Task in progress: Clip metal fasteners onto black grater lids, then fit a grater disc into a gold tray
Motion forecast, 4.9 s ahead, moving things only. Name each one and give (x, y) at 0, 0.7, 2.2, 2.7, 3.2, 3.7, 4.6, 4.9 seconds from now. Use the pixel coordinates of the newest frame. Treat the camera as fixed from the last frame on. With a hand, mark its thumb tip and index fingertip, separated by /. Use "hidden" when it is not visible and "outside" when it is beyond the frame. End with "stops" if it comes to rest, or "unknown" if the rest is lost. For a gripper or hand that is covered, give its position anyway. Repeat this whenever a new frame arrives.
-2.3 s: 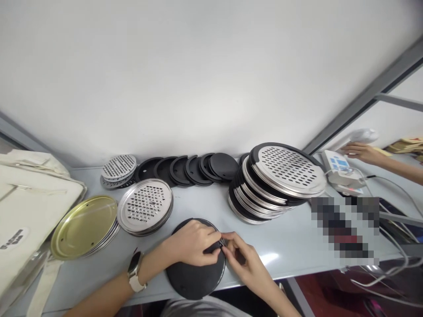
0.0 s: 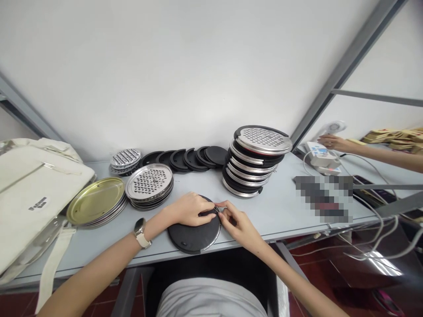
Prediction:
left hand: (212, 215)/(206, 214) (214, 214)/(209, 214) (215, 216)/(216, 209) (215, 218)/(219, 209) (215, 217)/(216, 213) (215, 217)/(215, 213) (215, 218)/(215, 214) (216, 218)/(217, 210)

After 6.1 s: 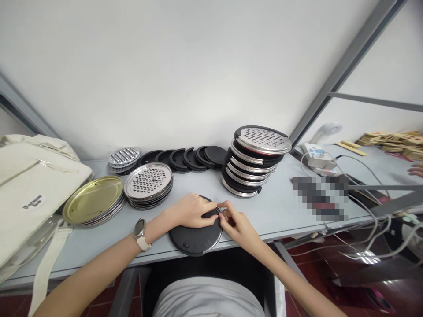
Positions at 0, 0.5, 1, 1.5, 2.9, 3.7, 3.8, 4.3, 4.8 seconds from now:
right hand: (220, 215)/(217, 210) (220, 216)/(217, 211) (220, 216)/(218, 211) (222, 212)/(221, 213) (220, 210)/(224, 219) stops

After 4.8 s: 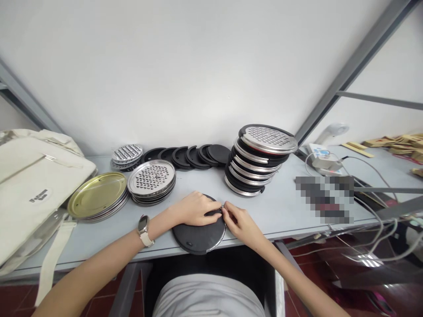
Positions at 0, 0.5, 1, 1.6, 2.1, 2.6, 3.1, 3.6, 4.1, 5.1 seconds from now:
black round grater lid: (199, 225) (199, 226) (198, 226) (199, 226) (201, 226) (199, 215) (198, 216) (197, 218) (196, 224) (196, 224)
left hand: (217, 216)/(212, 214) (218, 215)/(211, 214) (218, 215)/(212, 213) (218, 215)/(212, 214) (220, 214)/(214, 213) (215, 199)/(210, 200) (214, 198)/(209, 201) (213, 207)/(208, 206) (214, 216)/(210, 214) (215, 215)/(215, 212)
right hand: (223, 211)/(228, 220) (223, 211)/(228, 219) (223, 211)/(228, 220) (223, 209)/(227, 218) (224, 210)/(228, 218) (224, 209)/(226, 219) (232, 204)/(229, 209) (230, 205)/(229, 212) (223, 208)/(224, 218) (223, 212)/(224, 220)

